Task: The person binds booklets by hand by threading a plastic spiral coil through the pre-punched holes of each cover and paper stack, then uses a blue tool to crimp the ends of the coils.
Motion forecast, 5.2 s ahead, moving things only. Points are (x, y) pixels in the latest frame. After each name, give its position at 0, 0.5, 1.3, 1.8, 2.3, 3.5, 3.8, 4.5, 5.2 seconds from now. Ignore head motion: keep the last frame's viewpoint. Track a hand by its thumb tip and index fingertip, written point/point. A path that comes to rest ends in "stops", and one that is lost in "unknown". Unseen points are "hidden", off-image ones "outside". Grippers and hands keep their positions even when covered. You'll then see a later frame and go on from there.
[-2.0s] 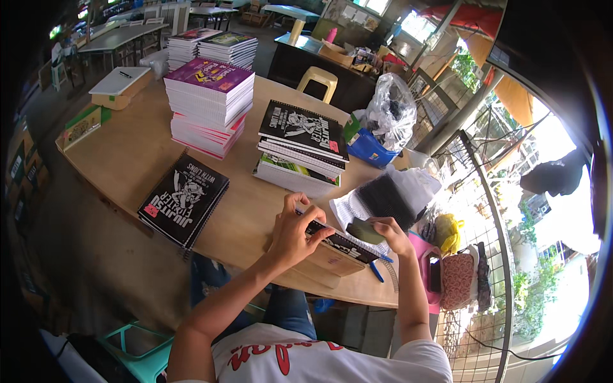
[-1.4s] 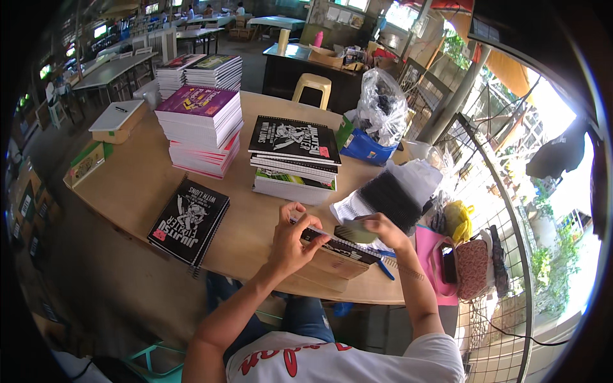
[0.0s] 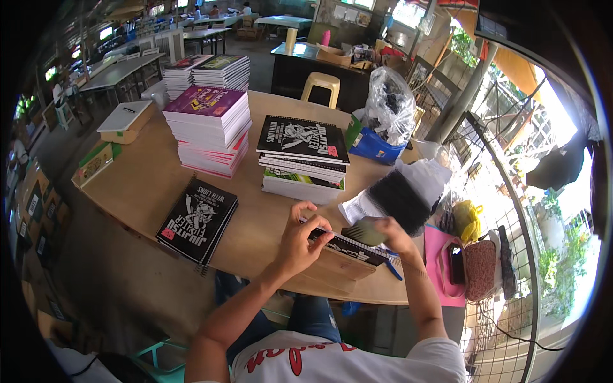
black Jiujitsu Fighter booklet: (349, 248) (345, 248) (340, 244) (340, 243) (346, 248) (344, 245) (355, 247) (200, 221) (195, 219)
black Jiujitsu Fighter booklet: (304, 139) (304, 139) (304, 139) (304, 139) (304, 139) (304, 139) (304, 139) (304, 139) (306, 119)
dark green rubber pad: (365, 232) (362, 227) (332, 223) (316, 222) (317, 215) stops
blue crimping pliers: (393, 266) (393, 266) (393, 266) (393, 266) (396, 266) (326, 219) (424, 238) (404, 268) (413, 269)
black plastic spiral coil: (366, 246) (351, 243) (341, 239) (337, 237) (346, 241) (343, 239) (348, 244) (224, 232) (222, 232)
wooden slotted booklet stand: (337, 269) (337, 269) (337, 269) (337, 269) (337, 269) (337, 269) (337, 269) (337, 269) (312, 240)
left hand: (333, 235)/(327, 229) (322, 231)/(317, 224) (301, 226)/(302, 218) (302, 229)/(291, 207) (316, 229)/(306, 223) (317, 229)/(303, 199) (325, 230)/(330, 210) (173, 209)/(172, 198) (280, 128)/(268, 122)
right hand: (373, 223)/(361, 229) (355, 231)/(350, 229) (346, 215)/(335, 217) (327, 219)/(320, 221) (390, 267)/(399, 250) (336, 226)/(333, 209) (412, 236)/(419, 226) (404, 263)/(417, 252) (352, 239)/(374, 208)

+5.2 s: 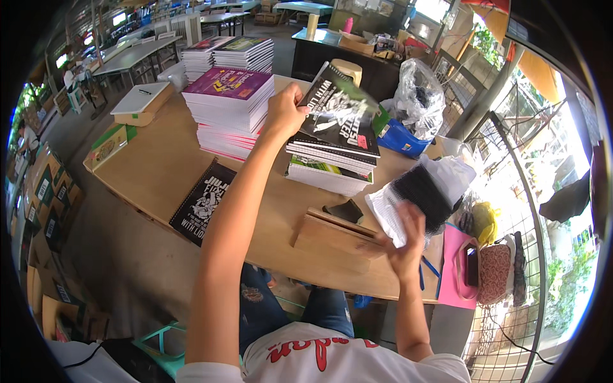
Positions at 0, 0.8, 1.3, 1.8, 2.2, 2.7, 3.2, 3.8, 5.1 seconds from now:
black Jiujitsu Fighter booklet: (335, 107) (355, 229) (336, 224) (331, 223) (330, 224) (330, 223) (329, 234) (329, 227) (337, 215)
black plastic spiral coil: hidden hidden hidden (391, 237) (388, 239) (390, 238) (389, 252) (388, 246) hidden
wooden slotted booklet stand: (339, 236) (348, 243) (328, 245) stops
left hand: (308, 115)/(295, 108) (316, 236)/(305, 209) (361, 236)/(370, 228) (370, 237)/(375, 233) (371, 235)/(375, 232) (373, 236)/(378, 233) (367, 254)/(376, 254) (375, 244)/(376, 240) (381, 242)/(386, 228)
right hand: (378, 235)/(402, 205) (375, 247)/(389, 226) (396, 208)/(402, 202) (392, 239)/(390, 232) (387, 242)/(387, 233) (390, 241)/(389, 235) (391, 253)/(388, 248) (388, 251)/(389, 244) (387, 238)/(389, 233)

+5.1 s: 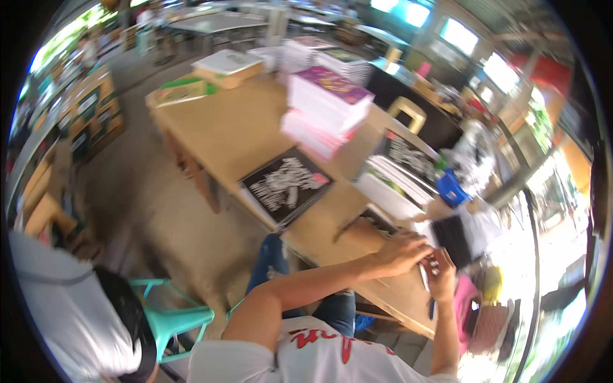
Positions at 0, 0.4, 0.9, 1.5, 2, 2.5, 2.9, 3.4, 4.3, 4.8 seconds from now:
black Jiujitsu Fighter booklet: (391, 230) (392, 233) (393, 235) (400, 235) (401, 231) (410, 243) (420, 247) (419, 249) (415, 244) (413, 246)
dark green rubber pad: (401, 224) (401, 224) (395, 230) (440, 247) (429, 247) (429, 237) (428, 234) (422, 235) (397, 222) (402, 231)
blue crimping pliers: (432, 306) (432, 306) (432, 306) (432, 306) (432, 306) (432, 306) (432, 306) (432, 306) (432, 306) (452, 294)
black plastic spiral coil: hidden (437, 268) (440, 274) (436, 280) (418, 268) (418, 260) (422, 259) (423, 261) (412, 249) (409, 249)
left hand: (419, 263)/(428, 251) (426, 267)/(428, 260) (424, 272)/(423, 263) (410, 261)/(413, 249) (409, 260)/(425, 233) (397, 246)/(387, 225) (407, 251)/(397, 229) (405, 252)/(400, 220) (383, 228)/(380, 205) (385, 229)/(382, 217)
right hand: (425, 261)/(427, 258) (416, 291)/(415, 283) (386, 243)/(389, 231) (434, 263)/(417, 258) (427, 253)/(415, 248) (424, 250)/(413, 243) (426, 249)/(416, 242) (428, 237)/(412, 234) (400, 227)/(391, 225) (419, 273)/(429, 257)

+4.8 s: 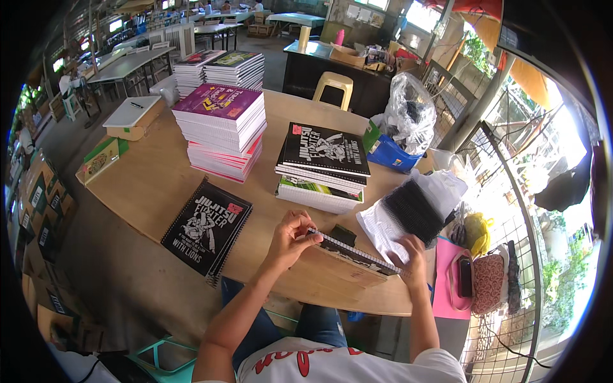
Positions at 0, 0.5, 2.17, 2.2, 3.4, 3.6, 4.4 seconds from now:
black Jiujitsu Fighter booklet: (353, 255) (358, 255) (211, 217) (207, 213) (196, 221) stops
black Jiujitsu Fighter booklet: (326, 149) (326, 149) (326, 149) (326, 149) (325, 151) (335, 152) (310, 225)
blue crimping pliers: (432, 270) (445, 259) (410, 271) (408, 270) (414, 276) stops
black plastic spiral coil: (357, 251) (362, 250) (247, 213) (238, 214) hidden hidden hidden
wooden slotted booklet stand: (342, 271) (342, 271) (342, 271) (342, 271) (331, 261) (323, 260) (323, 260)
left hand: (322, 239)/(315, 227) (325, 235)/(319, 211) (254, 147)/(251, 146) (251, 158)/(248, 157) (352, 172)/(372, 176) (365, 147)/(375, 144) (271, 215)/(264, 197)
right hand: (386, 262)/(392, 242) (428, 262)/(441, 245) (406, 274)/(414, 265) (405, 274)/(414, 265) (367, 274)/(373, 256) (376, 266)/(396, 243) (340, 230)/(344, 219)

